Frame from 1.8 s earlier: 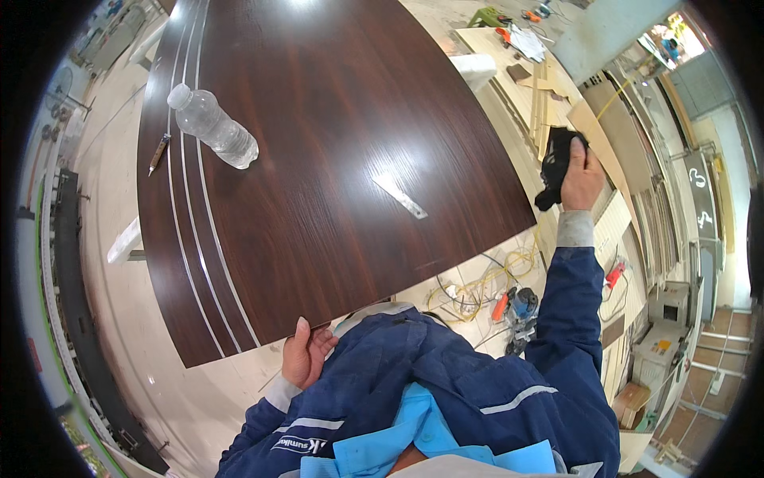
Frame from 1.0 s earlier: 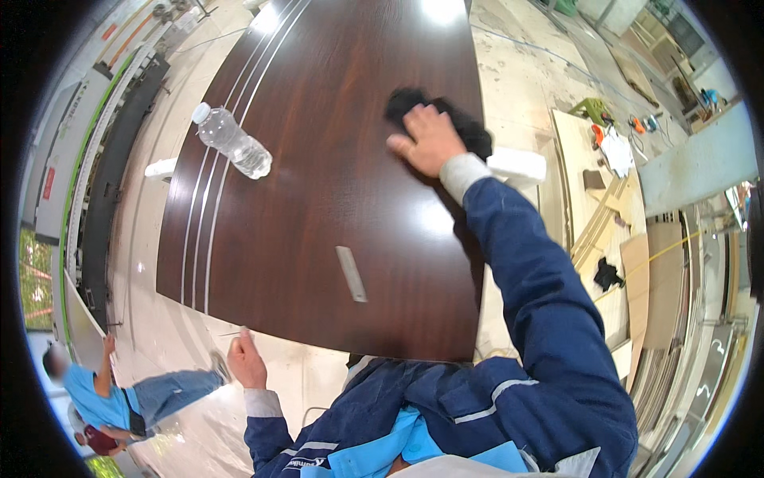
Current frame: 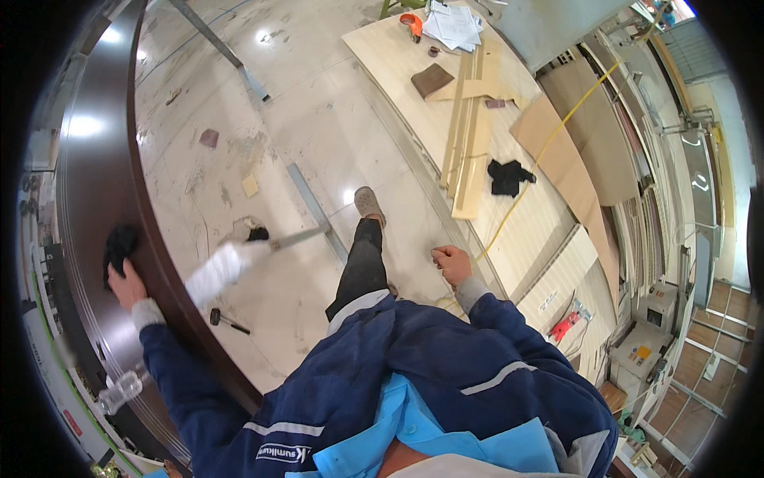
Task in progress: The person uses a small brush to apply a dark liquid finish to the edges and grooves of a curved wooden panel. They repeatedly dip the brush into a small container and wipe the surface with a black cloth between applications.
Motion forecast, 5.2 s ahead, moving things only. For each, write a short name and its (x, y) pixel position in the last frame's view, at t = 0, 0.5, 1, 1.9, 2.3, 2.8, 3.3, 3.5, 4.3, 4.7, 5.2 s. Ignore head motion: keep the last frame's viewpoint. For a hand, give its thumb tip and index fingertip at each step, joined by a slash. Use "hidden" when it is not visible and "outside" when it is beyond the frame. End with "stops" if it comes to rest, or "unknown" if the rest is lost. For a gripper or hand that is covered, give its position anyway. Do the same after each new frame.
small cup of dark finish: (433, 51) (433, 51) (433, 51) (433, 51) (431, 54) (388, 32) (342, 67) (319, 113) (327, 368) (338, 418) (332, 444)
small thin brush: hidden hidden (436, 53) (447, 67) (452, 74) (398, 23) (338, 56) (311, 103) (320, 348) (305, 389) (298, 397)
left hand: (124, 256)/(109, 257) (273, 162)/(273, 163) (351, 129)/(334, 132) (426, 63)/(423, 51) (431, 62)/(431, 54) (391, 44)/(384, 30) (353, 74)/(332, 64) (335, 118)/(310, 111) (339, 356)/(312, 366) (350, 407)/(326, 413) (345, 433)/(322, 439)
right hand: (433, 249)/(433, 255) (437, 106)/(439, 111) (423, 55)/(420, 59) (435, 70)/(437, 74) (452, 76)/(453, 77) (407, 20)/(405, 17) (342, 52)/(340, 49) (319, 97)/(315, 93) (322, 340)/(316, 339) (312, 389)/(307, 387) (312, 399)/(307, 396)

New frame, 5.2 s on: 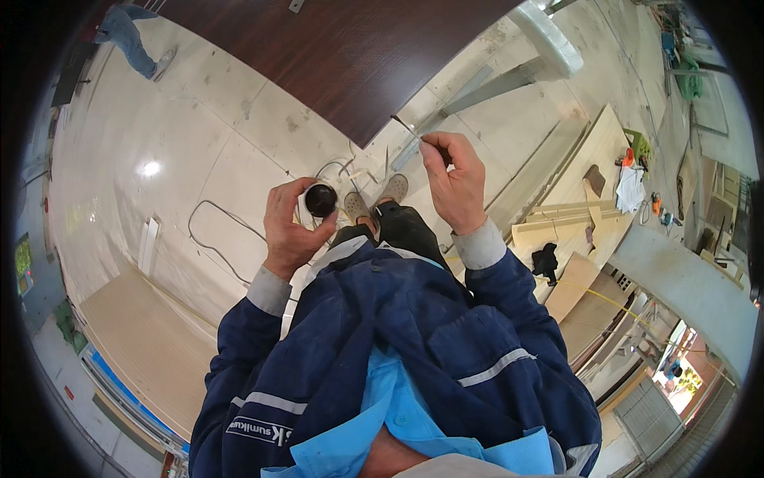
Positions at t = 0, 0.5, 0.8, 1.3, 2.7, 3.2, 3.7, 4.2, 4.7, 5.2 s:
small cup of dark finish: (319, 201) (263, 188) (248, 177) (237, 155) (250, 125) (251, 126) (264, 134) (253, 123) (249, 120) (239, 102)
small thin brush: (407, 128) (405, 131) (390, 145) (406, 136) (369, 159) (364, 149) (367, 148) (351, 149) (343, 147) (373, 170)
left hand: (329, 211)/(313, 182) (282, 195)/(254, 168) (268, 184)/(240, 155) (250, 169)/(240, 132) (244, 142)/(270, 114) (243, 143)/(272, 118) (254, 151)/(287, 126) (245, 141)/(273, 113) (242, 138)/(266, 109) (235, 122)/(253, 92)
right hand: (424, 149)/(425, 140) (422, 143)/(424, 135) (410, 154)/(414, 146) (414, 159)/(419, 152) (349, 166)/(353, 158) (345, 156)/(349, 153) (345, 159)/(350, 156) (342, 165)/(350, 164) (335, 162)/(343, 158) (356, 178)/(362, 176)

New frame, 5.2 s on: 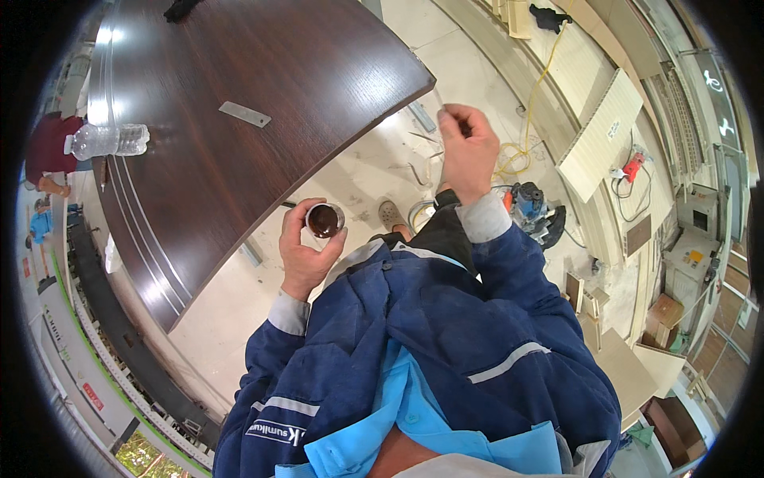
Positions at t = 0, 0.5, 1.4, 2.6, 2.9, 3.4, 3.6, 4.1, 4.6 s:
black cloth: (180, 8) (180, 8) (180, 8) (397, 54) (328, 186) (216, 161) stops
small cup of dark finish: (323, 220) (318, 231) (223, 299) (214, 246) (223, 268) (226, 301) (227, 309) (243, 311) (283, 275)
small thin brush: (438, 100) (437, 101) outside hidden hidden hidden (417, 116) (396, 122) (287, 292)
left hand: (342, 231)/(320, 202) (336, 240)/(313, 210) (243, 292)/(209, 287) (232, 251)/(199, 219) (245, 276)/(208, 243) (243, 310)/(216, 279) (242, 319)/(221, 291) (257, 321)/(240, 296) (294, 285)/(276, 261)
right hand: (441, 118)/(441, 114) (445, 121)/(447, 114) outside (407, 44)/(405, 39) (337, 197)/(335, 188) (321, 117)/(326, 107) (415, 137)/(418, 132) (400, 141)/(406, 134) (308, 295)/(304, 291)

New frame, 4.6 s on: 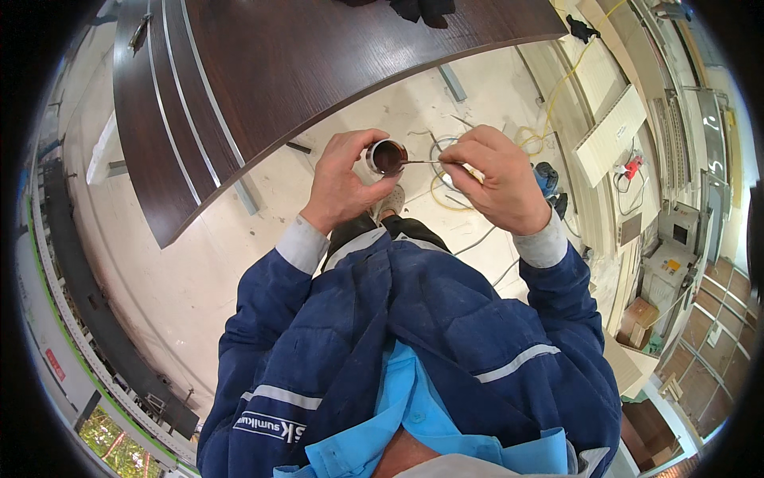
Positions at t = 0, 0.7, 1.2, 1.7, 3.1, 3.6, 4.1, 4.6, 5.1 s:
small cup of dark finish: (386, 159) (393, 154) (382, 184) (385, 192) (335, 224) (290, 241) (276, 248) (274, 250) (259, 258)
small thin brush: (419, 161) (445, 149) (494, 56) (506, 55) (441, 77) (420, 83) (402, 92) (335, 129) (342, 121)
left hand: (394, 174)/(385, 139) (404, 171)/(393, 134) (395, 201)/(383, 161) (398, 208)/(385, 171) (351, 239)/(334, 204) (305, 255)/(287, 221) (292, 261)/(272, 229) (288, 263)/(269, 231) (274, 271)/(254, 240)
right hand: (452, 165)/(450, 159) (471, 158)/(471, 151) (503, 76)/(503, 73) (510, 70)/(511, 66) (437, 94)/(439, 88) (417, 105)/(420, 98) (403, 107)/(412, 102) (344, 144)/(347, 136) (344, 143)/(352, 133)

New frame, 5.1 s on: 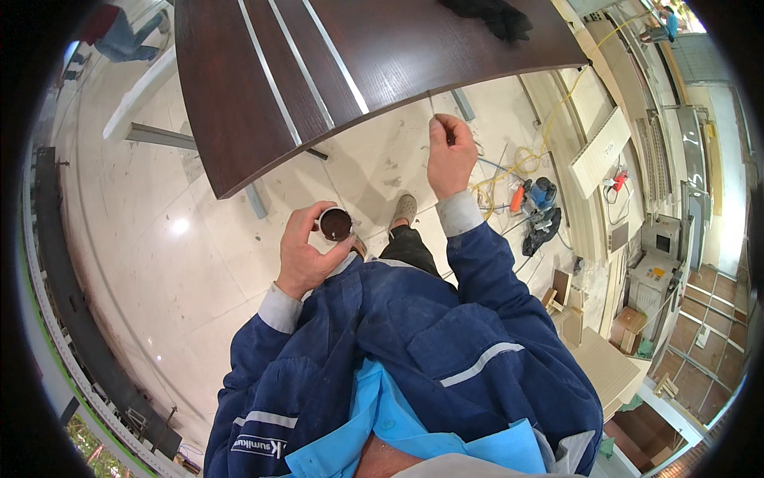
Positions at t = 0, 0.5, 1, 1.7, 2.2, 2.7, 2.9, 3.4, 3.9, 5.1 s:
small cup of dark finish: (334, 225) (315, 236) (312, 238) (303, 240) (294, 239) (289, 233) (280, 226) (251, 231) (244, 228) (236, 224)
small thin brush: (432, 105) (382, 122) (455, 97) (343, 135) (372, 126) (387, 120) (330, 149) (340, 147) (260, 209) (258, 196)
left hand: (349, 240)/(331, 205) (329, 250)/(313, 217) (325, 253)/(309, 219) (318, 254)/(300, 222) (306, 253)/(290, 223) (304, 245)/(285, 216) (293, 241)/(277, 211) (259, 248)/(255, 215) (251, 245)/(244, 212) (242, 240)/(234, 207)
right hand: (433, 124)/(438, 118) (394, 133)/(398, 127) (455, 110)/(456, 105) (357, 152)/(360, 145) (371, 147)/(374, 142) (386, 138)/(388, 131) (341, 164)/(344, 158) (336, 173)/(340, 165) (276, 221)/(274, 213) (271, 213)/(272, 203)

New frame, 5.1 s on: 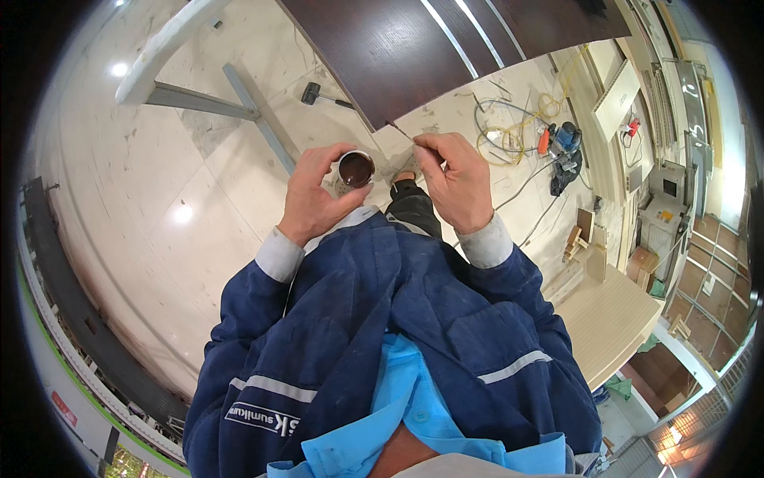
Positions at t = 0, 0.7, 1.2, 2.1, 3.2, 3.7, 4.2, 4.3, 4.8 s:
small cup of dark finish: (355, 170) (351, 167) (352, 169) (329, 180) (366, 171) (460, 132) (536, 126) (550, 124) (546, 118)
small thin brush: (401, 131) (441, 107) (443, 101) (383, 142) (472, 86) (547, 53) (576, 54) (566, 59) (575, 45)
left hand: (364, 188)/(352, 150) (363, 185)/(350, 148) (362, 187)/(350, 149) (342, 197)/(326, 163) (376, 190)/(366, 151) (467, 155)/(461, 113) (540, 150)/(537, 109) (551, 149)/(554, 107) (550, 143)/(548, 99)
right hand: (422, 150)/(420, 139) (449, 127)/(452, 120) (449, 121)/(453, 116) (400, 157)/(401, 150) (477, 104)/(479, 100) (549, 66)/(549, 63) (573, 65)/(567, 64) (566, 74)/(557, 71) (578, 57)/(575, 54)

